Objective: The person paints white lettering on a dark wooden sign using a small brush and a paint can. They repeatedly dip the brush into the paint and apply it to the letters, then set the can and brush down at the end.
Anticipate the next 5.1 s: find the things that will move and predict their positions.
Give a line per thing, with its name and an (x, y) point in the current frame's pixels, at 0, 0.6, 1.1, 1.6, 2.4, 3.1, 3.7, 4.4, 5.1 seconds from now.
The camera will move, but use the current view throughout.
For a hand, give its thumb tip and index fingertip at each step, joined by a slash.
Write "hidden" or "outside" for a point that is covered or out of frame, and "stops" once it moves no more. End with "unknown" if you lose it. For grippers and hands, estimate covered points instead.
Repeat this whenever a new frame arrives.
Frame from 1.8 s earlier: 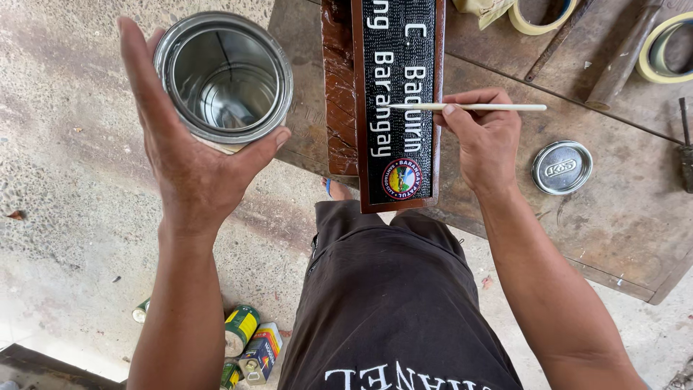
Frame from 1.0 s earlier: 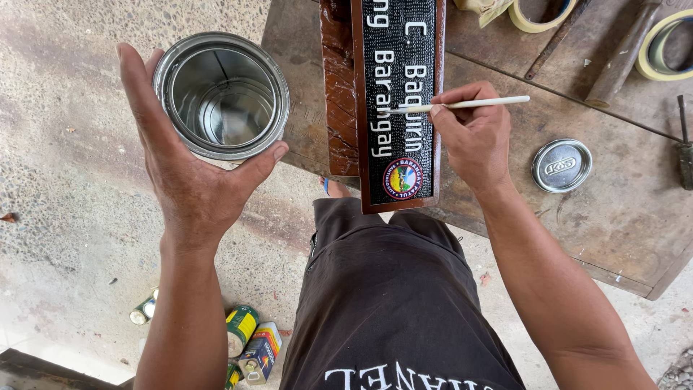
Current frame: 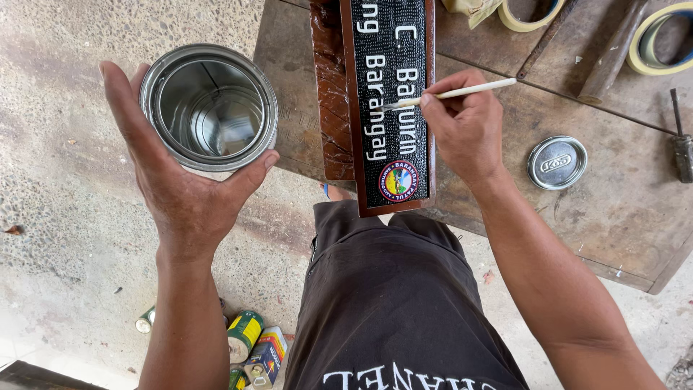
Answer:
open metal paint can: (209, 108) (215, 108) (289, 109) (321, 89) (236, 75) (211, 104) (228, 102) (319, 101) (370, 28)
small white-handled paintbrush: (448, 94) (443, 58) (454, 96) (471, 52) (468, 107) (443, 142) (459, 146) (411, 94) (617, 36)
left hand: (267, 159)/(128, 111) (275, 159)/(133, 107) (343, 162)/(267, 64) (374, 149)/(290, 32) (289, 133)/(150, 65) (273, 155)/(129, 106) (288, 153)/(141, 98) (372, 156)/(335, 51) (398, 105)/outside
right hand: (427, 91)/(437, 92) (424, 61)/(432, 60) (407, 92)/(420, 80) (424, 68)/(433, 60) (452, 100)/(462, 94) (428, 136)/(436, 135) (437, 142)/(444, 143) (374, 104)/(384, 88) (649, 27)/(663, 29)

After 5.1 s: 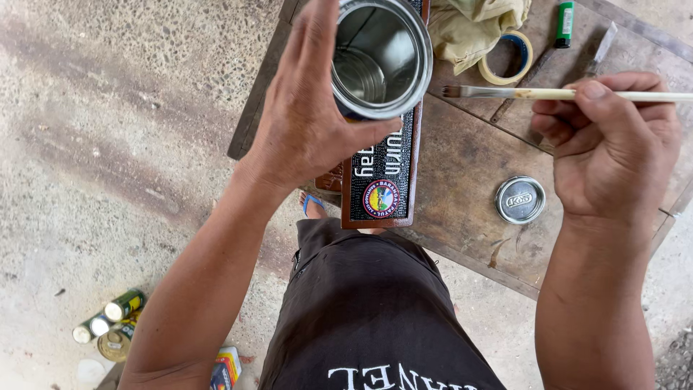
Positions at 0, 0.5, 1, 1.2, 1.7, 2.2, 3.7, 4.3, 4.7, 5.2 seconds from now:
open metal paint can: (374, 56) (186, 139) (169, 277) (175, 286) (182, 280) (386, 188) (519, 137) (187, 71) (138, 142) (151, 144)
small white-handled paintbrush: (568, 94) (442, 76) (416, 65) (408, 63) (427, 112) (583, 97) (630, 167) (449, 126) (446, 127) (440, 93)
left hand: (389, 127)/outside (249, 190)/(109, 156) (222, 294)/(94, 315) (231, 299)/(98, 330) (244, 297)/(99, 318) (415, 250)/(335, 152) (525, 198)/(503, 80) (259, 152)/(124, 61) (207, 199)/(74, 143) (225, 203)/(84, 141)
right hand: (592, 91)/(602, 93) (420, 79)/(429, 71) (398, 73)/(405, 64) (392, 73)/(396, 67) (406, 104)/(415, 104) (648, 121)/(643, 110) (685, 176)/(674, 181) (437, 125)/(447, 116) (432, 124)/(441, 118) (427, 94)/(433, 93)

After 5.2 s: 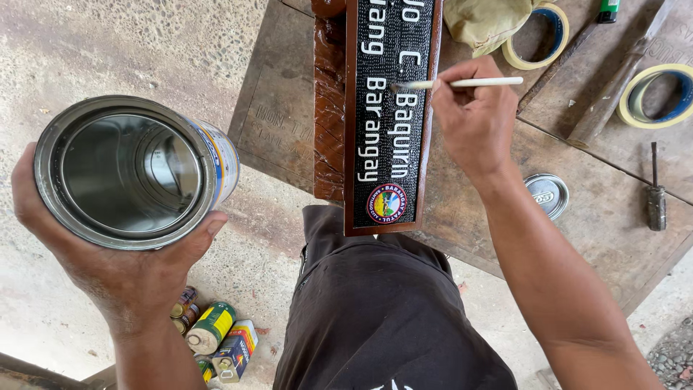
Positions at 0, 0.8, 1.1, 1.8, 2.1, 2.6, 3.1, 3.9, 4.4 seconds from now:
open metal paint can: (132, 171) (357, 92) (409, 89) outside (177, 23) (92, 92) (92, 103) (115, 93) (393, 85)
small white-handled paintbrush: (455, 83) (552, 127) (497, 111) (645, 100) (467, 117) (464, 104) (438, 97) (428, 88) (606, 144)
left hand: (220, 221)/(53, 182) (392, 158)/(348, 37) (426, 158)/(430, 30) (490, 77)/outside (244, 95)/outside (175, 163)/(27, 120) (187, 168)/(21, 119) (220, 170)/(18, 93) (409, 159)/(366, 8)
right hand: (439, 84)/(446, 83) (501, 117)/(518, 105) (453, 108)/(464, 95) outside/(685, 136) (463, 113)/(472, 106) (453, 99)/(464, 92) (422, 99)/(432, 95) (411, 85)/(419, 89) (621, 132)/(636, 123)

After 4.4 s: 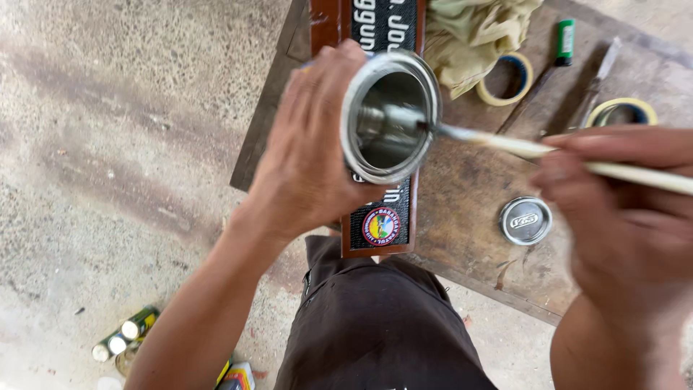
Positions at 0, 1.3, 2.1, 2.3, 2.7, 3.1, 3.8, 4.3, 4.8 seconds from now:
open metal paint can: (379, 116) (290, 45) (126, 106) (127, 107) (127, 108) (129, 105) (223, 95) (452, 139) (511, 122)
small white-handled paintbrush: (558, 157) (484, 138) (442, 124) (428, 123) (425, 116) (436, 113) (509, 118) (555, 188) (624, 162)
left hand: (398, 180)/(353, 56) (296, 98)/outside (197, 177)/(64, 117) (199, 177)/(66, 123) (199, 179)/(64, 123) (201, 180)/(65, 121) (286, 165)/(150, 58) (449, 201)/(482, 97) (496, 190)/(511, 57)
right hand: (567, 147)/(579, 139) (488, 136)/(494, 133) (423, 122)/(433, 118) (408, 126)/(417, 125) (407, 116)/(414, 113) (417, 111)/(425, 110) (495, 113)/(503, 111) (514, 178)/(531, 170) (692, 182)/(675, 183)

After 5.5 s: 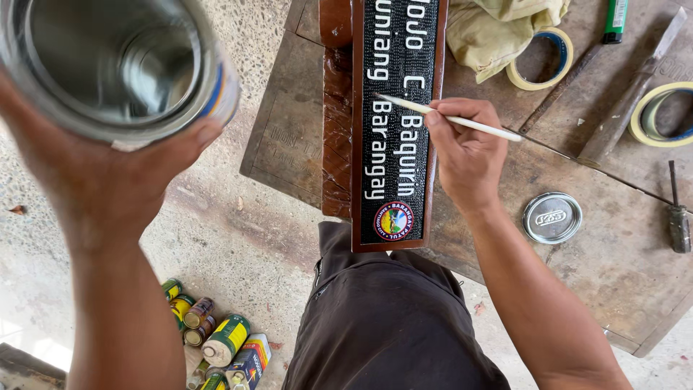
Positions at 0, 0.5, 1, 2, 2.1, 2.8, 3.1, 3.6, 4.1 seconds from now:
open metal paint can: (119, 60) (105, 122) (105, 131) (308, 119) (353, 122) (507, 103) (444, 28) (111, 113) (132, 171)
small white-handled paintbrush: (448, 116) (428, 109) (439, 86) (566, 165) (581, 167) (692, 148) (643, 103) (446, 100) (458, 83)
left hand: (200, 137)/(39, 66) (172, 188)/(48, 150) (177, 196)/(20, 150) (344, 185)/(249, 75) (372, 185)/(309, 69) (495, 182)/(516, 23) (446, 106)/outside (187, 168)/(43, 115) (195, 205)/(68, 168)
right hand: (436, 112)/(445, 106) (413, 112)/(420, 108) (422, 83)/(431, 87) (554, 168)/(571, 164) (586, 171)/(607, 167) outside outside/(686, 139) (444, 84)/(455, 84) (448, 70)/(460, 69)

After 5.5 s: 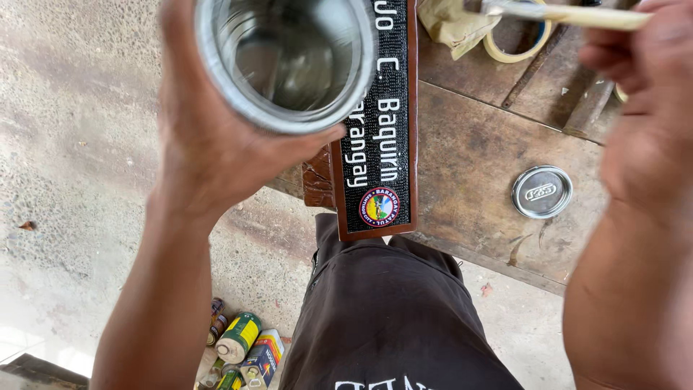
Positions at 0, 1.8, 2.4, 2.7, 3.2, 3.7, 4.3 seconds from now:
open metal paint can: (286, 52) (195, 12) (94, 117) (97, 123) (96, 127) (107, 122) (404, 76)
small white-handled paintbrush: (574, 14) (465, 83) (458, 80) (454, 75) (461, 76) (443, 87) (541, 108)
left hand: (332, 131)/outside (220, 69)/outside (160, 175)/(94, 142) (161, 182)/(49, 146) (166, 181)/(55, 142) (198, 187)/(25, 132) (420, 144)/(428, 7)
right hand: (623, 62)/(633, 61) (461, 63)/(472, 60) (439, 63)/(450, 61) (438, 62)/(450, 60) (443, 68)/(454, 66) (433, 83)/(442, 82) (495, 101)/(513, 93)

